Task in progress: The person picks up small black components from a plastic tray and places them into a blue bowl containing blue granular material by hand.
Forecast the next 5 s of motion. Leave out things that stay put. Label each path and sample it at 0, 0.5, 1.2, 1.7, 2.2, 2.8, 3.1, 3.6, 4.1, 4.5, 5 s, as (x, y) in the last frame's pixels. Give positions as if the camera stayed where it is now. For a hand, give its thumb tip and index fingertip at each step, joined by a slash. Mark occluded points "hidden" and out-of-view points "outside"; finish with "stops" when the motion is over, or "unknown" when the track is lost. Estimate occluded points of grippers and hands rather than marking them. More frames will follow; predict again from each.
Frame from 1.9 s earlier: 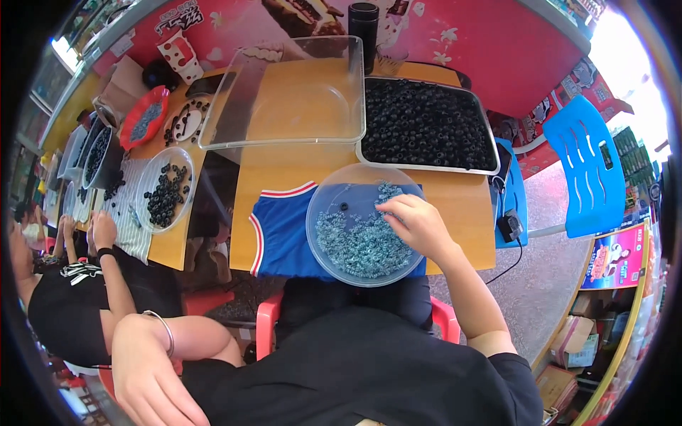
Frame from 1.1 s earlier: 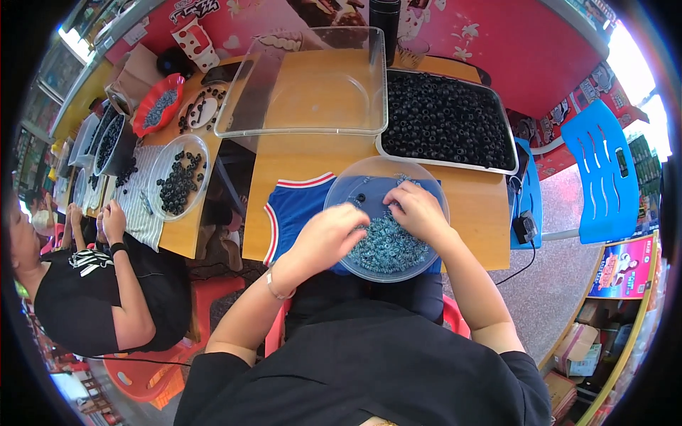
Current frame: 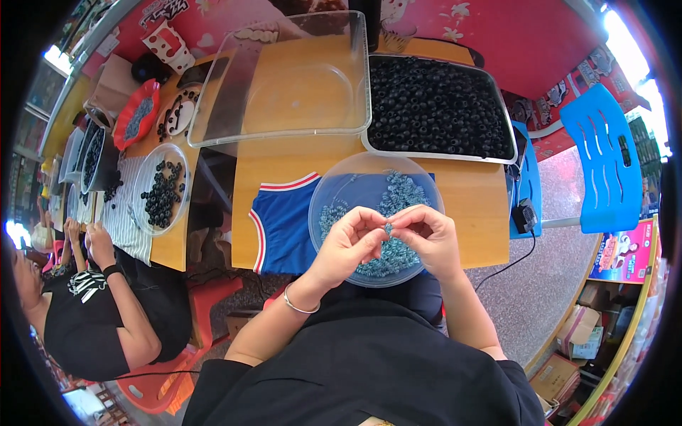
small black ring component: hidden (381, 230) hidden hidden (366, 226) (381, 229) (379, 219) (375, 176) (407, 177) (372, 149) (394, 180)
left hand: (383, 231)/(386, 221) (391, 231)/(391, 222) (391, 234)/(389, 231) (382, 220)/(381, 243) (364, 208)/(374, 214) (373, 221)/(376, 216) (367, 211)/(374, 204) (357, 167)/(370, 160) (386, 164)/(397, 154) (359, 142)/(368, 133) (375, 167)/(384, 155)
right hand: (397, 231)/(399, 223) (397, 227)/(400, 220) (397, 233)/(398, 226) (404, 224)/(406, 220) (400, 227)/(401, 219) (393, 230)/(392, 225) (394, 230)/(396, 218) (344, 296)/(321, 245) (353, 315)/(305, 264) (328, 289)/(308, 236) (310, 279)/(310, 245)

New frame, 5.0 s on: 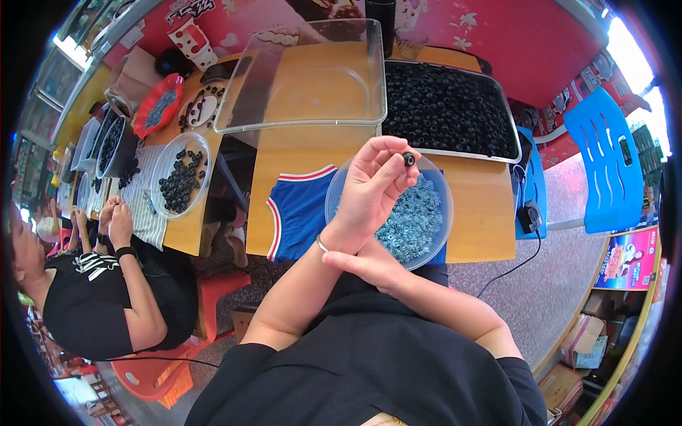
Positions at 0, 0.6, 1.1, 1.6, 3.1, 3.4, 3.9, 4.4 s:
small black ring component: (408, 159) (328, 224) (347, 227) (356, 229) (382, 222) (382, 223) (384, 222) (383, 228)
left hand: (390, 151)/(399, 141) (326, 217)/(328, 210) (345, 217)/(350, 210) (354, 216)/(359, 211) (374, 214)/(381, 204) (374, 216)/(381, 205) stops
right hand: (327, 256)/(326, 229) (446, 211)/(452, 195) (445, 210)/(445, 200) (444, 123)/(441, 116) (396, 220)/(397, 212) (395, 224)/(396, 215) (396, 224)/(398, 217) (390, 231)/(392, 216)

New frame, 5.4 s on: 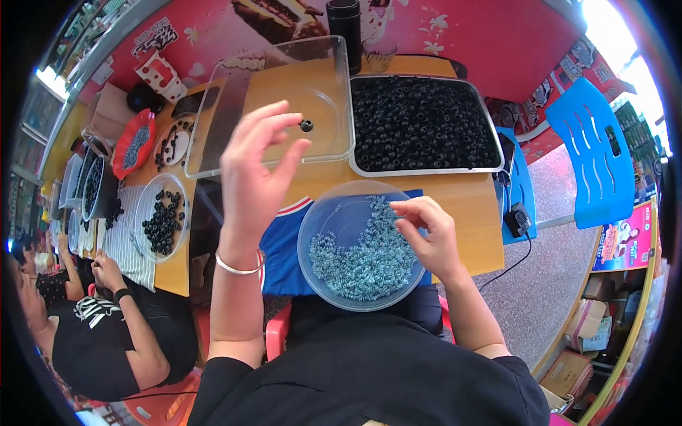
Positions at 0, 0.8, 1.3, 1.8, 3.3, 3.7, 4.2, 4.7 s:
small black ring component: (306, 126) (247, 119) stops
right hand: (401, 220)/(396, 202) (374, 221)/(370, 208) (377, 193)/(372, 185) (385, 152)/(379, 141) (396, 161)/(394, 153) (392, 166)/(392, 160) (388, 156)/(382, 146) (388, 157)/(383, 149)

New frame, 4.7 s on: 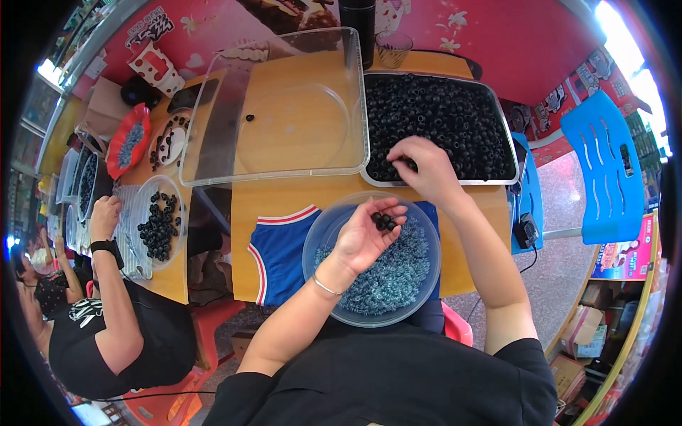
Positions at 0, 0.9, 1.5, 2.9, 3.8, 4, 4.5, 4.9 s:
handful of black ring components: (384, 222) (378, 225) (379, 223) (354, 228) hidden hidden (329, 239) (329, 239)
left hand: (374, 195)/(396, 199) (369, 195)/(392, 200) (367, 197)/(392, 198) (372, 220)/(370, 222) (382, 226)/(380, 208) (390, 222)/(389, 206) (395, 218)/(395, 207) (393, 208)/(397, 204)
right hand: (402, 165)/(397, 157) (403, 145)/(395, 137) (396, 149)/(391, 143) (432, 161)/(430, 151) (418, 150)/(412, 143) stops

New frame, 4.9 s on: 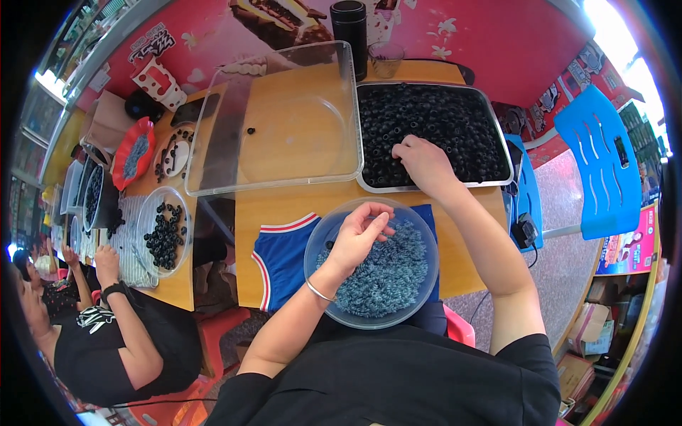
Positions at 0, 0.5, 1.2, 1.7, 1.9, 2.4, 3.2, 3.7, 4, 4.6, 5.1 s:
handful of black ring components: hidden hidden (376, 219) (371, 222) (370, 222) (366, 220) (367, 227) stops
left hand: (390, 213)/(395, 209) (380, 200)/(392, 200) (362, 193)/(391, 194) (359, 195)/(385, 197) (356, 195)/(383, 196) (357, 195)/(382, 194) (361, 202)/(382, 203) (357, 203)/(377, 203) stops
right hand: (409, 156)/(404, 154) (410, 154)/(401, 146) (395, 158)/(390, 150) (388, 152)/(378, 144) (381, 155)/(373, 148) (387, 173)/(380, 160) (379, 152)/(372, 147) (378, 153)/(375, 151) stops

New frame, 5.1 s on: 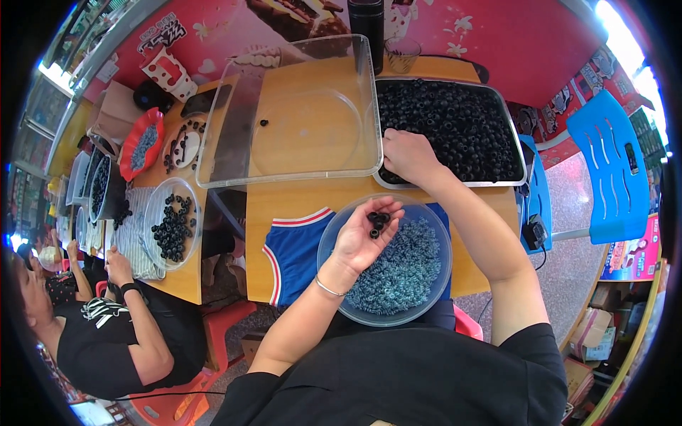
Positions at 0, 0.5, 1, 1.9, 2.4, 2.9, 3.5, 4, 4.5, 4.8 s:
handful of black ring components: (378, 223) (378, 223) (380, 217) (378, 222) (376, 230) (367, 254) (352, 245) (339, 238) (339, 238) hidden
small black ring component: hidden hidden hidden hidden hidden (448, 172) (445, 170) (389, 230) (382, 227) (380, 225)
left hand: (372, 197)/(391, 198) (371, 197)/(391, 197) (372, 196)/(391, 194) (369, 200)/(389, 200) (369, 201)/(388, 206) (376, 233)/(367, 227) (393, 240)/(392, 223) (386, 202)/(400, 207) (380, 202)/(393, 207) (375, 198)/(395, 199)
right hand: (393, 151)/(391, 149) (393, 151)/(391, 151) (394, 178)/(390, 167) (392, 172)/(388, 156) (391, 234)/(382, 218) (447, 175)/(446, 163) (441, 171)/(443, 161) (422, 158)/(418, 150) (400, 160)/(392, 153) (403, 158)/(399, 152)

